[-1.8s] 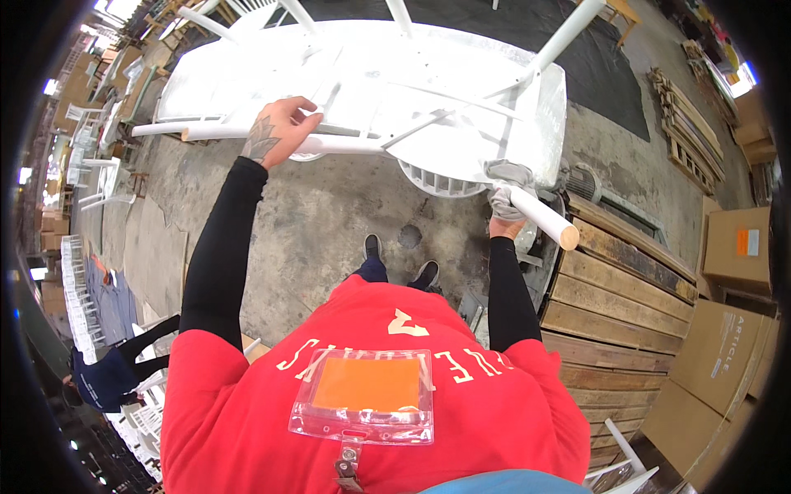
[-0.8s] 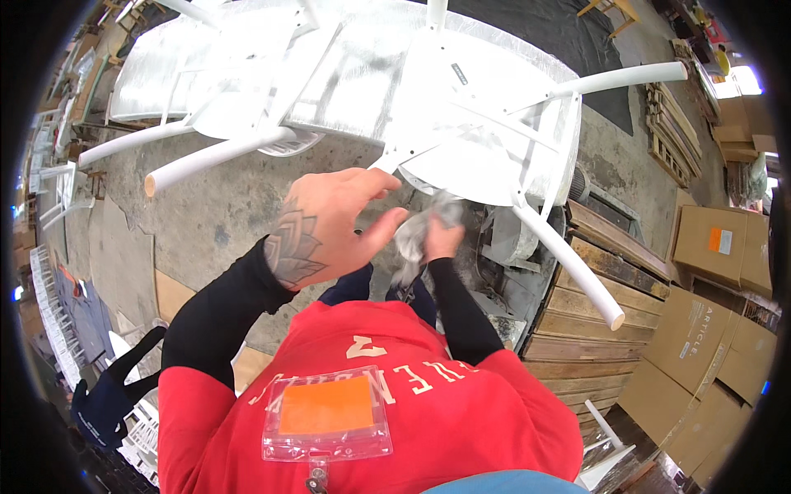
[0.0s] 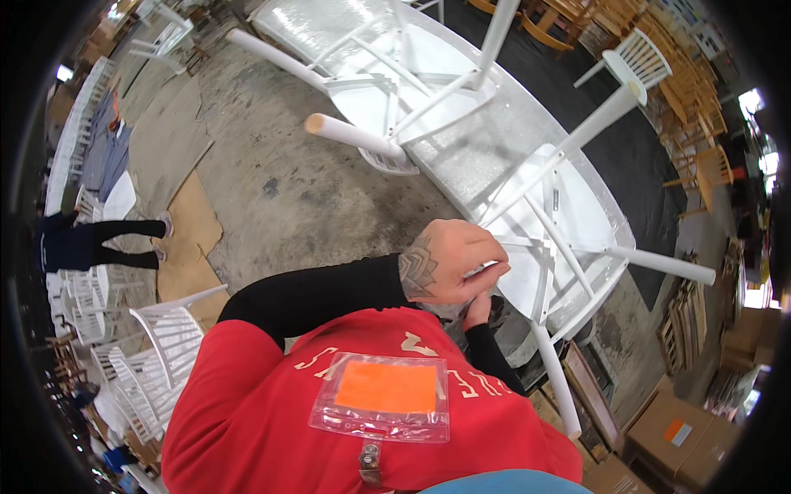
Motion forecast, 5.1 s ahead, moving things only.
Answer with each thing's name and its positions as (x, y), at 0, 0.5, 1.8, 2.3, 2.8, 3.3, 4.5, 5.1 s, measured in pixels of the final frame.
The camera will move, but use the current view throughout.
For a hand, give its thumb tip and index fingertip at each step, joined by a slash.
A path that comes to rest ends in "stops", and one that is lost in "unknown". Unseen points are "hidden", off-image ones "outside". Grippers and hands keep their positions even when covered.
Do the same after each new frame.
grey wiping cloth: (402, 209) (330, 97) (376, 134) (361, 138) (348, 128) (480, 120) (507, 147) (553, 43)
left hand: (496, 273)/(500, 260) (279, 76)/(285, 59) (342, 113)/(369, 88) (342, 136)/(364, 98) (352, 143)/(376, 99) (340, 103)/(355, 66) (271, 43)/(279, 39) (261, 50)/(267, 45)
right hand: (474, 279)/(465, 275) (319, 156)/(327, 124) (400, 129)/(406, 109) (391, 152)/(383, 135) (349, 134)/(356, 119) (527, 129)/(519, 109) (546, 124)/(548, 136) (531, 42)/(575, 41)

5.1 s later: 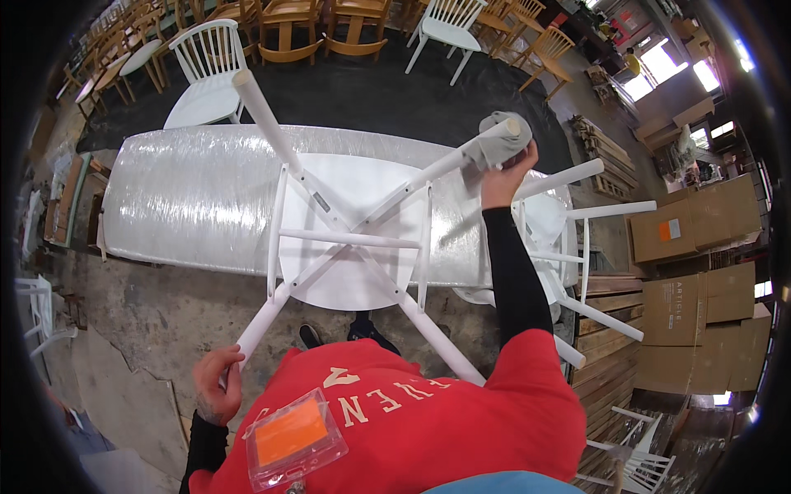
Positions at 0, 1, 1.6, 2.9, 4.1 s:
grey wiping cloth: (498, 142) (432, 173) (241, 106) (275, 144) (229, 350)
left hand: (231, 369)/(235, 362) (226, 368)/(231, 358) (245, 377)/(244, 364) (242, 374)/(242, 358) (222, 402)/(176, 340)
right hand: (474, 149)/(518, 131) (421, 176)/(456, 159) (229, 120)/(258, 79) (265, 156)/(273, 126) (236, 347)/(224, 361)

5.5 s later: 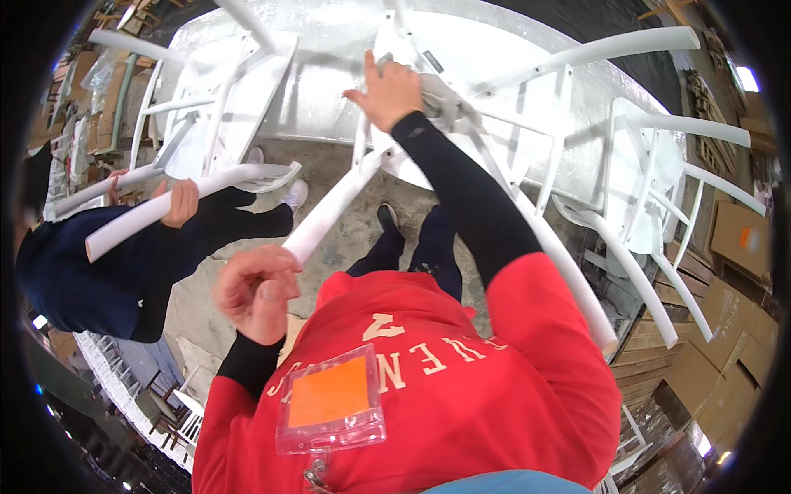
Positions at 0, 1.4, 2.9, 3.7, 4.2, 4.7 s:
grey wiping cloth: (435, 96) (565, 88) (381, 92) (407, 184) (395, 157) (454, 126)
left hand: (270, 287)/(281, 262) (226, 263)/(244, 264) (280, 264)/(279, 254) (279, 276)/(279, 269) (278, 274)/(281, 271) (273, 278)/(277, 276)
right hand: (355, 91)/(376, 54) (561, 77)/(576, 89) (344, 140)/(366, 123) (399, 196)/(391, 174) (379, 176)/(373, 153) (459, 133)/(457, 111)

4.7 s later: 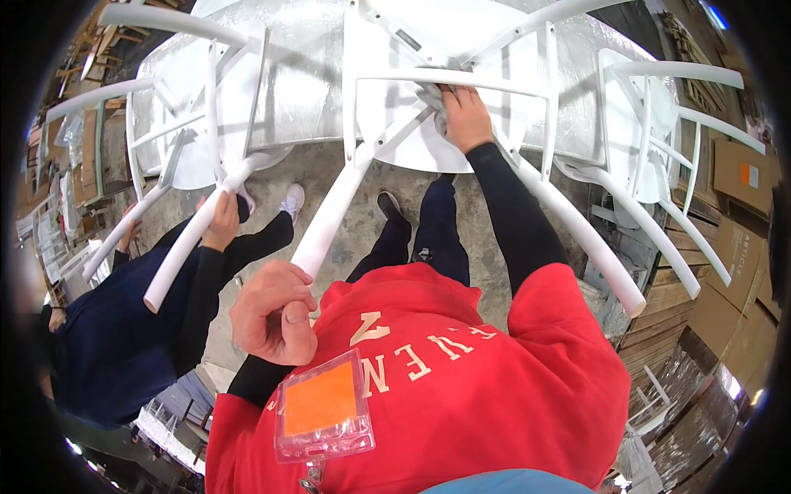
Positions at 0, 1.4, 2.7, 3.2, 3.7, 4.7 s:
grey wiping cloth: (445, 105) (447, 127) (441, 73) (479, 62) (414, 30) (435, 65)
left hand: (297, 298)/(301, 294) (284, 303)/(291, 297) (283, 291)/(290, 285) (274, 292)/(285, 288) (273, 296)/(287, 291) (280, 291)/(295, 280)
right hand: (451, 111)/(446, 90) (402, 130)/(405, 110) (466, 68)/(473, 64) (483, 41)/(485, 36) (410, 29)/(401, 14) (439, 76)/(424, 68)

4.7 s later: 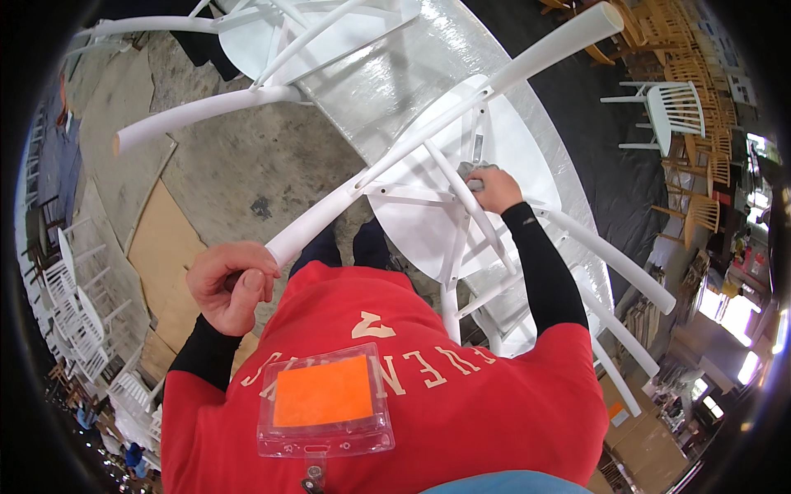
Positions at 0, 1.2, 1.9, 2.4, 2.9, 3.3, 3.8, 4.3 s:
grey wiping cloth: (473, 177) (461, 139) (468, 173) (471, 180) (411, 181) (470, 227) (448, 241) (346, 284)
left hand: (251, 272)/(265, 270) (265, 284)/(269, 278) (255, 286)/(267, 278) (276, 289)/(281, 287) (274, 286)/(281, 289) (273, 283)/(279, 287) (274, 264)/(280, 268) (276, 224)/(284, 224)
right hand: (467, 186)/(464, 170) (455, 159)/(453, 145) (482, 181)/(488, 164) (476, 181)/(477, 173) (388, 178)/(403, 169) (446, 218)/(464, 212) (440, 240)/(455, 236) (350, 273)/(357, 261)

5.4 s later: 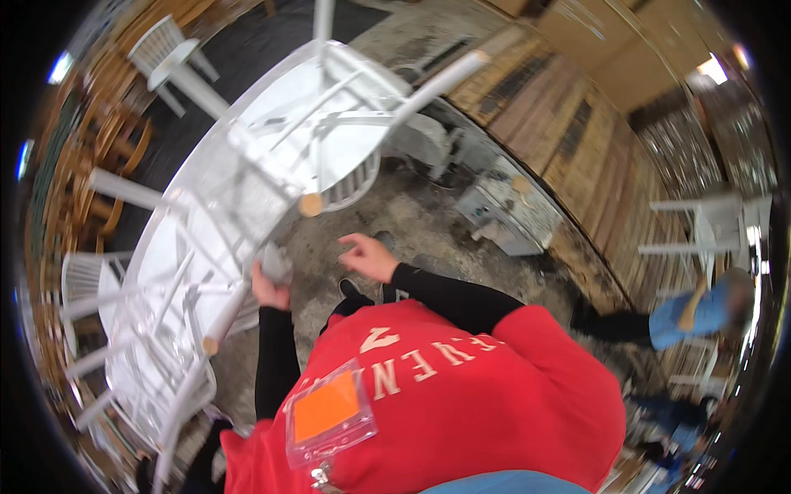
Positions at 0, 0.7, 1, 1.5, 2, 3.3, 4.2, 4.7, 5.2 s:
grey wiping cloth: (274, 263) (233, 252) stops
white spindle-back chair: (318, 126) (318, 126) (312, 130) (328, 106) (321, 97) outside (600, 40) (589, 31) (589, 31)
left hand: (254, 256)/(264, 247) (322, 216)/(296, 193) (296, 179)/(293, 186) (318, 24)/(308, 31) outside outside (616, 29)/(621, 24) (477, 115)/(469, 126) (413, 240)/(418, 241)
right hand: (338, 260)/(338, 243) (437, 256)/(439, 257) (468, 226)/(468, 226) (338, 132)/(330, 85) (265, 27)/(268, 32) (589, 51)/(581, 42) (592, 118)/(589, 107) (494, 117)/(501, 127) (423, 79)/(421, 82)

